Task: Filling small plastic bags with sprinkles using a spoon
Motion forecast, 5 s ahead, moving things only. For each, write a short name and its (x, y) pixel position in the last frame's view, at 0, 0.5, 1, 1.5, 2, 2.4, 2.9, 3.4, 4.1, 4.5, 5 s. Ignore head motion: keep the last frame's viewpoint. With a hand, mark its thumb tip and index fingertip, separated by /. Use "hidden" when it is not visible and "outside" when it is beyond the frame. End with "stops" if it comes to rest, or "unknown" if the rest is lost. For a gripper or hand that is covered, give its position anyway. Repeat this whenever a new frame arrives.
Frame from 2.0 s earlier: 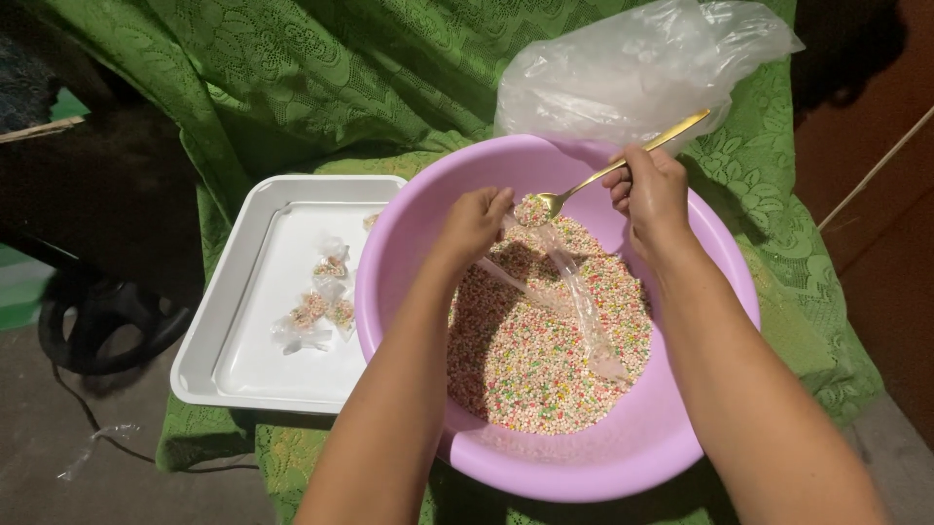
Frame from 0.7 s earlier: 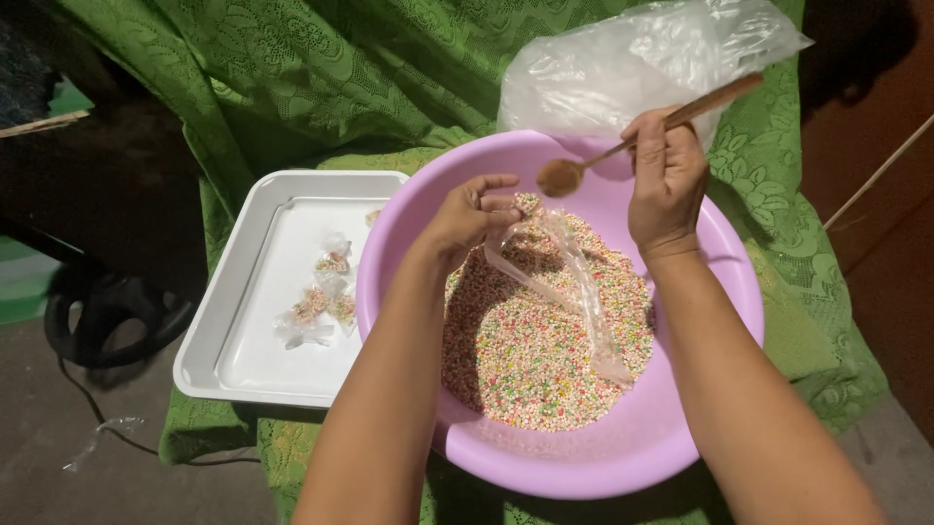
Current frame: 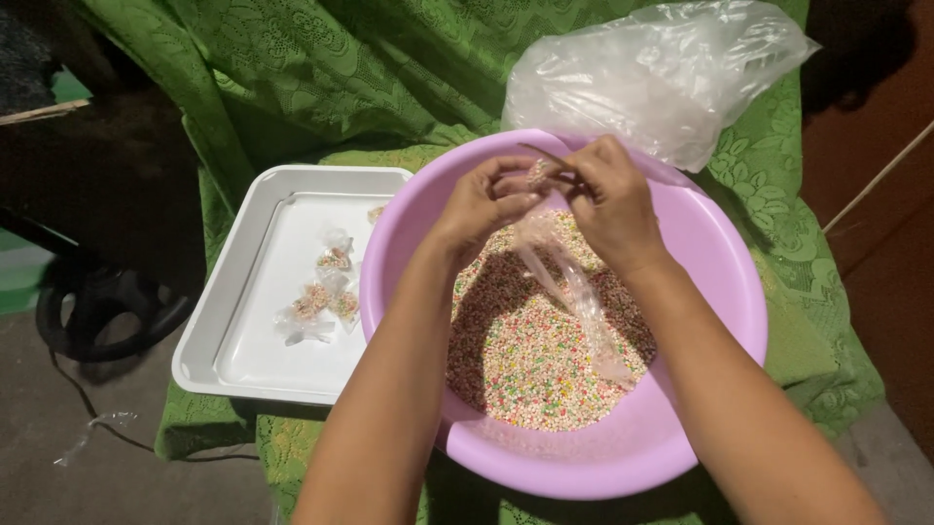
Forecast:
gold spoon: (572, 171) (594, 185) (596, 179) (604, 173) (631, 147) (659, 131) (565, 291) stops
small clear plastic bag: (534, 211) (539, 207) (479, 243) (492, 243) (497, 243) (499, 230) (519, 183) (551, 189) (535, 221) (515, 189) (514, 202)
left hand: (538, 201)/(531, 160) (552, 184)/(553, 180) (490, 144)/(505, 180) (491, 169)/(502, 210) (511, 178)/(506, 224) (495, 152)/(518, 200) (517, 133)/(517, 126) (562, 215)/(555, 221) (537, 199)/(539, 200) (521, 182)/(515, 172) (524, 201)/(521, 191)
right hand: (553, 178)/(556, 174) (555, 158)/(561, 152) (608, 162)/(589, 181) (623, 159)/(599, 167) (653, 128)/(627, 141) (676, 113)/(640, 131) (576, 160)/(558, 159) (623, 135)/(634, 130) (557, 184)/(553, 174) (509, 220)/(527, 204) (515, 223)/(530, 214)

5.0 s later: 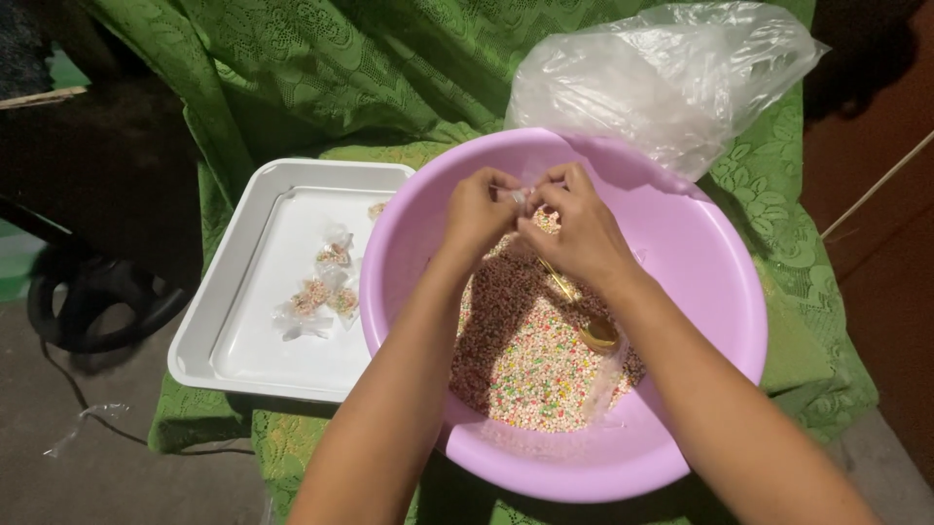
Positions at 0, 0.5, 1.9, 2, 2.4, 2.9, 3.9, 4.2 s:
gold spoon: (569, 296) (569, 296) (569, 296) (569, 296) (569, 296) (569, 296) (536, 258) (585, 239)
small clear plastic bag: (518, 201) (541, 210) (294, 241) stops
small clear plastic bag: (610, 365) (610, 365) (572, 274) (572, 275) (513, 186) (542, 207) (511, 209) (505, 193)
left hand: (527, 200)/(525, 190) (554, 215)/(549, 223) (565, 212)/(546, 206) (561, 209)/(547, 195) (464, 155)/(447, 144) (487, 195)/(477, 164) (519, 209)/(514, 216) (519, 186)/(506, 193)
right hand: (519, 222)/(534, 213) (548, 201)/(551, 199) (560, 195)/(564, 166) (557, 198)/(564, 163) (568, 211)/(567, 197) (597, 179)/(599, 165) (541, 277)/(549, 269) (568, 202)/(566, 219)

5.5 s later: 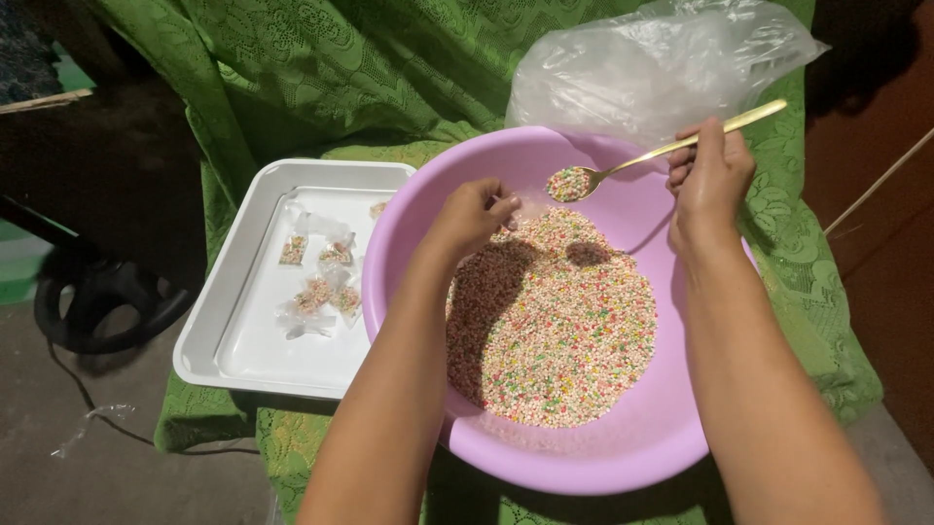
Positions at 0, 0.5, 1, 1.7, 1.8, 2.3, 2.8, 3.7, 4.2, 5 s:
gold spoon: (664, 150) (655, 145) (689, 149) (623, 189) (628, 190) (686, 134) (614, 221) (570, 195) (534, 217) (594, 270)
small clear plastic bag: (505, 213) (514, 222) (532, 189) (571, 204) (572, 207) (557, 166) (529, 193) (534, 203) (418, 127) (272, 282)
left hand: (518, 205)/(514, 208) (541, 225)/(533, 202) (544, 208)/(542, 172) (581, 233)/(579, 182) (590, 244)/(591, 200) (515, 186)/(512, 178) (531, 166)/(542, 167) (538, 207)/(532, 194) (432, 105)/(417, 113) (479, 213)/(447, 157)
right hand: (713, 124)/(686, 135) (697, 113)/(663, 131) (733, 111)/(704, 115) (586, 145)/(587, 148) (594, 146)/(595, 152) (656, 124)/(671, 136) (567, 198)/(557, 203) (549, 208)/(564, 207) (521, 245)/(532, 222) (748, 91)/(734, 86)

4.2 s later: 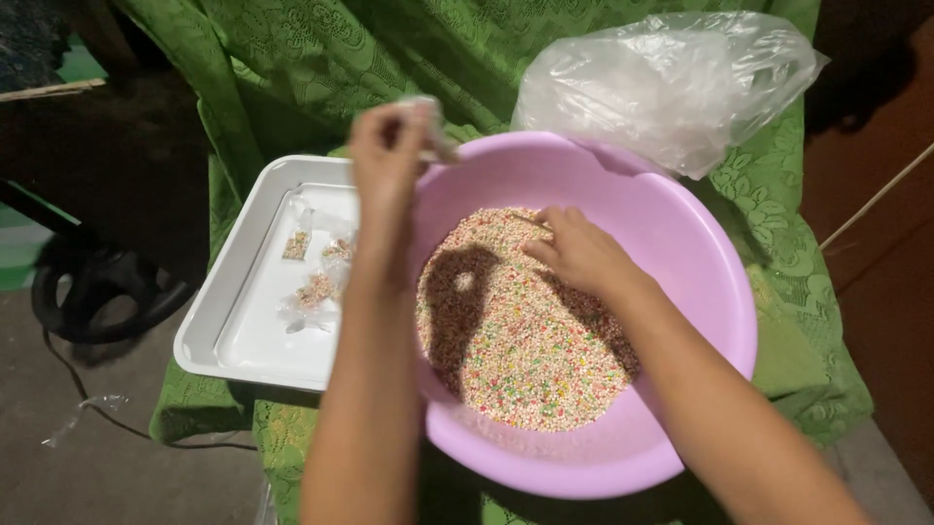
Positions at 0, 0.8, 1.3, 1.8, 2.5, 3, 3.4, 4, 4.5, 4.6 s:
gold spoon: (537, 222) (597, 275) stops
small clear plastic bag: (426, 128) (276, 277) stops
large translucent plastic bag: (663, 89) (651, 91) (652, 96) (655, 99) (654, 111) (654, 111) (654, 111) (670, 103) (640, 111) (632, 117)
bunch of empty clear bags: hidden hidden hidden (625, 113) (538, 261) (564, 248) (542, 249) (572, 244) stops
left hand: (442, 106)/(426, 114) (483, 215)/(453, 159) (459, 215)/(448, 156) (449, 223)/(440, 164) (441, 197)/(419, 168) (568, 225)/(572, 209) (511, 275)/(498, 231) (599, 54)/(619, 51) (545, 55)/(547, 71) (519, 74)/(518, 83)
right hand: (523, 248)/(534, 226) (750, 106)/(736, 101) (707, 125)/(682, 132) (647, 126)/(621, 109) (602, 247)/(589, 236) (619, 209)/(597, 181) (638, 204)/(631, 187) (749, 53)/(734, 62) (727, 120)/(721, 111) (745, 125)/(727, 130)

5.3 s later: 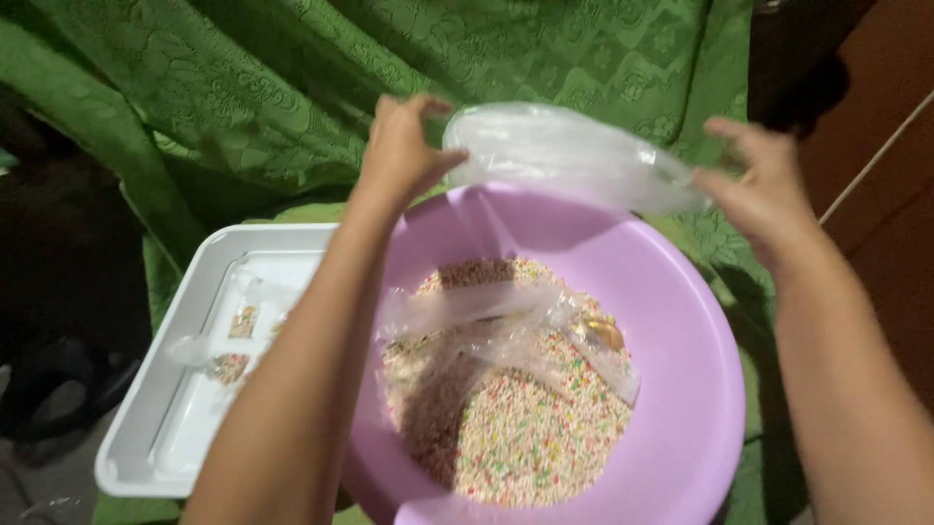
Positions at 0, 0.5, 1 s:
left hand: (464, 165)/(448, 113) (472, 285)/(478, 270) (480, 273)/(486, 276)
right hand: (694, 187)/(708, 130) (519, 293)/(515, 275) (520, 258)/(515, 256)

